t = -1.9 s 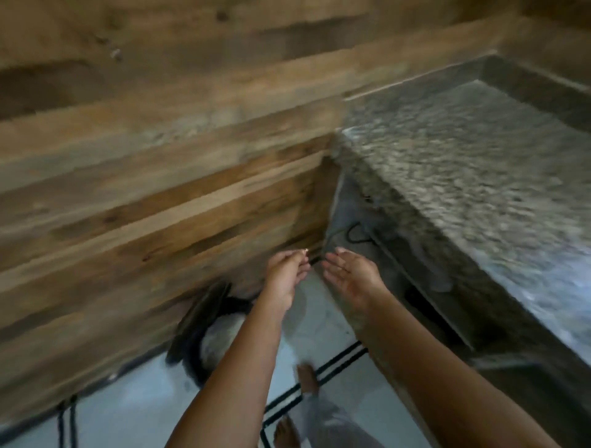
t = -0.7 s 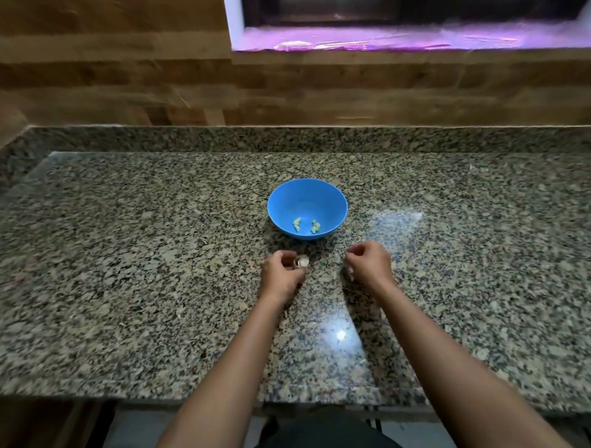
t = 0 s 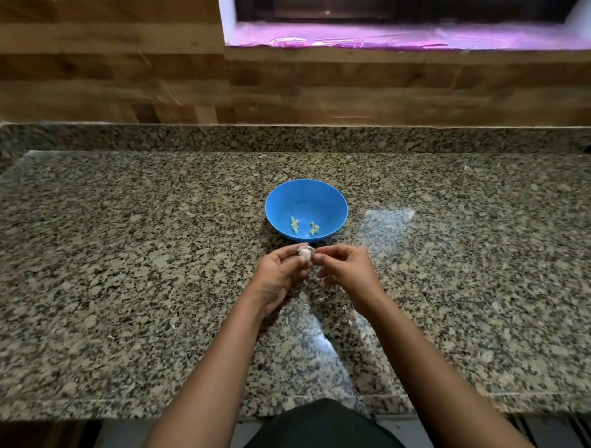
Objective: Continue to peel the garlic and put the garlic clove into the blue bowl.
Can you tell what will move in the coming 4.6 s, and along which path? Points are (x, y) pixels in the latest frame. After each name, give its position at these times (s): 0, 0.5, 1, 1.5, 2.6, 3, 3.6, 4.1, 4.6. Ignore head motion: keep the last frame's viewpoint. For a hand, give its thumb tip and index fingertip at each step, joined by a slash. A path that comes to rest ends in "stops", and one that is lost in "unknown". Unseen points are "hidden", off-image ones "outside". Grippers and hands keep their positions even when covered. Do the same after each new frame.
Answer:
garlic bulb: (305, 253) (308, 249) (312, 244) (312, 246) (313, 254) (302, 272) stops
small garlic clove: hidden hidden hidden hidden hidden hidden (311, 267) (346, 293) (348, 293)
left hand: (307, 259)/(309, 248) (306, 249)/(310, 241) (310, 245)/(317, 237) (310, 244)/(315, 238) (319, 256)/(312, 247) (288, 265)/(290, 263) (313, 269)/(306, 260) (330, 305)/(334, 287) (332, 305)/(333, 282)
right hand: (314, 257)/(313, 255) (312, 253)/(311, 250) (312, 244)/(309, 245) (311, 244)/(309, 245) (313, 257)/(312, 258) (311, 272)/(311, 273) (312, 267)/(309, 265) (345, 290)/(348, 294) (355, 286)/(352, 288)

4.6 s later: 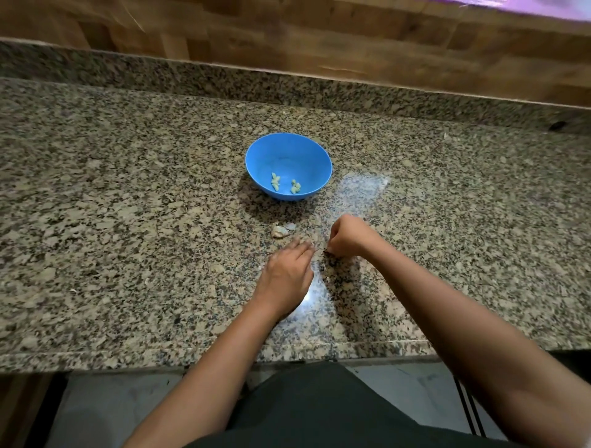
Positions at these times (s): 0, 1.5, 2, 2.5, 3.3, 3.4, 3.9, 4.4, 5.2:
small garlic clove: (327, 251) (319, 234) (322, 236) (322, 239) (317, 241) (318, 240) (323, 236) (320, 241) (318, 236)
left hand: (311, 262)/(313, 240) (320, 222)/(320, 236) (317, 240)/(318, 240) (317, 238)/(317, 239) (316, 242)/(314, 241) (316, 240)/(315, 240) (314, 243)/(312, 245) (316, 239)/(317, 242) (314, 233)/(316, 238)
right hand: (334, 244)/(331, 246) (317, 233)/(318, 245) (327, 234)/(325, 241) (329, 240)/(326, 242) (319, 242)/(316, 247) (318, 242)/(315, 246) (324, 241)/(319, 240) (324, 245)/(325, 235) (320, 235)/(314, 235)

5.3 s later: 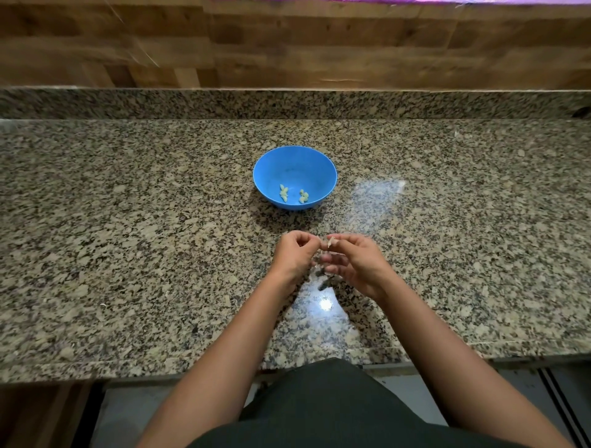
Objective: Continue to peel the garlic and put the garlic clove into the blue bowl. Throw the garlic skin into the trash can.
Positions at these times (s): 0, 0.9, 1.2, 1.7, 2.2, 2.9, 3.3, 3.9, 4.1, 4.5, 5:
small garlic clove: (329, 243) (335, 233) (335, 232) (331, 237) (343, 226) (335, 236) hidden hidden hidden hidden hidden
garlic skin pieces: hidden (300, 235) (300, 235) (300, 235) (300, 235) (300, 235) (300, 235) (300, 235) (307, 244) (324, 262) (214, 348)
left hand: (318, 241)/(322, 245) (302, 254)/(305, 246) (312, 248)/(310, 245) (327, 236)/(329, 234) (312, 245)/(314, 238) (332, 237)/(331, 234) (340, 228)/(340, 227) (351, 267)/(317, 230) (336, 245)/(307, 219) (320, 270)/(325, 255) (213, 344)/(214, 335)
right hand: (330, 242)/(322, 242) (335, 257)/(338, 242) (331, 231)/(336, 232) (332, 239)/(326, 243) (345, 231)/(343, 227) (338, 236)/(346, 228) (357, 231)/(349, 227) (354, 237)/(348, 237) (353, 237)/(348, 236) (347, 252)/(342, 252) (229, 331)/(224, 340)

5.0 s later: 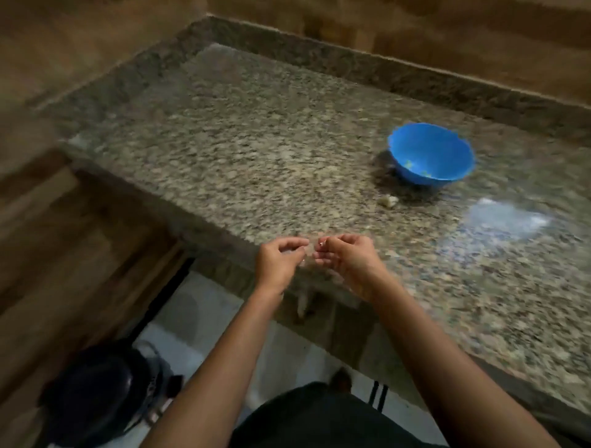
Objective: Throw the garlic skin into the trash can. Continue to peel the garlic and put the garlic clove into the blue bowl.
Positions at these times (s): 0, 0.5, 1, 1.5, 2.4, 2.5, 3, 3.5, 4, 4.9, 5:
garlic bulb: (389, 200) (389, 200) (389, 200) (389, 200) (389, 200) (389, 200) hidden hidden hidden (418, 195) (419, 195)
small garlic clove: hidden hidden hidden hidden hidden hidden hidden (446, 221) (433, 160) hidden hidden
garlic skin pieces: (305, 251) (17, 377) hidden hidden hidden hidden hidden hidden hidden hidden hidden
left hand: (305, 249)/(308, 243) (11, 384)/(16, 374) (15, 411)/(4, 406) (1, 414)/outside (135, 218)/(137, 220) (198, 199)/(201, 202) (411, 181)/(416, 182) (408, 181)/(415, 183) (398, 193)/(395, 183) (414, 203)/(419, 185) (414, 198)/(414, 178)
right hand: (322, 243)/(318, 246) (39, 349)/(28, 356) (30, 382)/(17, 383) (31, 378)/(23, 382) (186, 216)/(178, 214) (247, 201)/(241, 199) (448, 201)/(447, 197) (446, 222)/(441, 219) (452, 154)/(452, 146) (418, 195)/(414, 195) (417, 195)/(415, 196)

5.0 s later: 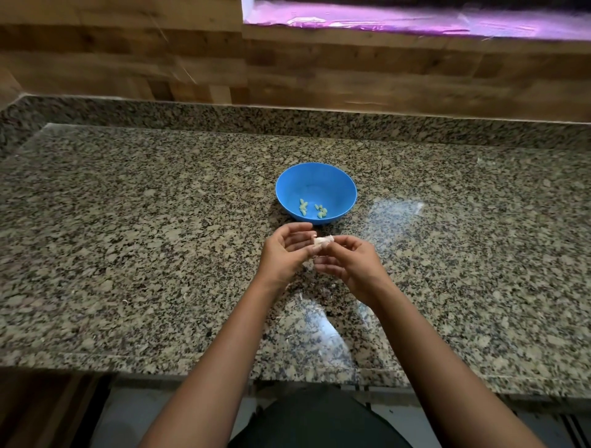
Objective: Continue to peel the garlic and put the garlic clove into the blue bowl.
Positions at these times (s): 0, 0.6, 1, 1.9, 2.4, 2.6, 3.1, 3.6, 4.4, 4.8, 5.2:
garlic bulb: (323, 241) (318, 242) (316, 253) (313, 249) stops
small garlic clove: hidden hidden hidden (317, 262) (337, 280) (335, 278) (329, 272) (323, 267) (336, 289) (334, 285) (337, 273)
left hand: (319, 248)/(313, 227) (317, 244)/(316, 237) (313, 254)/(312, 248) (318, 259)/(318, 254) (315, 276)/(304, 258) (313, 283)/(303, 260) (311, 277)/(306, 261) (317, 269)/(321, 262) (330, 292)/(322, 269) (325, 281)/(325, 272) (339, 262)/(338, 276)
right hand: (321, 244)/(320, 243) (314, 242)/(316, 243) (315, 253)/(314, 255) (313, 265)/(315, 263) (338, 275)/(337, 281) (342, 280)/(337, 283) (319, 276)/(324, 276) (324, 268)/(322, 268) (338, 283)/(338, 283) (338, 283)/(339, 284) (339, 275)/(334, 279)

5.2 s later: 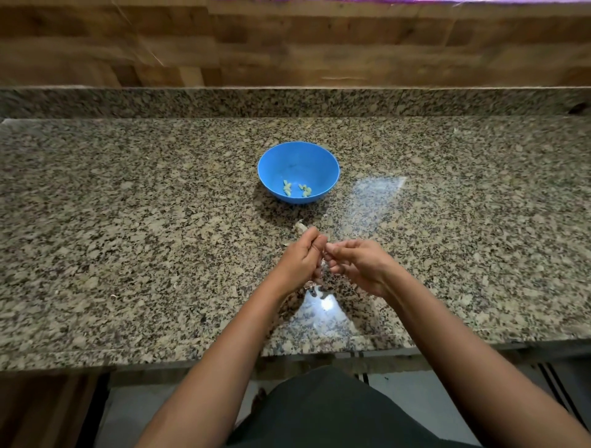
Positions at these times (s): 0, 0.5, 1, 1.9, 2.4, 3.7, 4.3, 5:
small garlic clove: (325, 248) (326, 238) (328, 246) (335, 246) (318, 247) (331, 240) stops
left hand: (327, 237)/(326, 250) (325, 231)/(322, 244) (325, 239)/(324, 250) (326, 244)/(329, 241) (316, 249)/(317, 249) (332, 242)/(329, 238) (332, 237)/(330, 231) (328, 235)/(333, 236)
right hand: (327, 249)/(323, 253) (326, 242)/(322, 245) (334, 247)/(332, 250) (335, 249)/(333, 252) (339, 254)/(330, 253) (335, 240)/(329, 240) (337, 234)/(330, 236) (339, 238)/(330, 232)

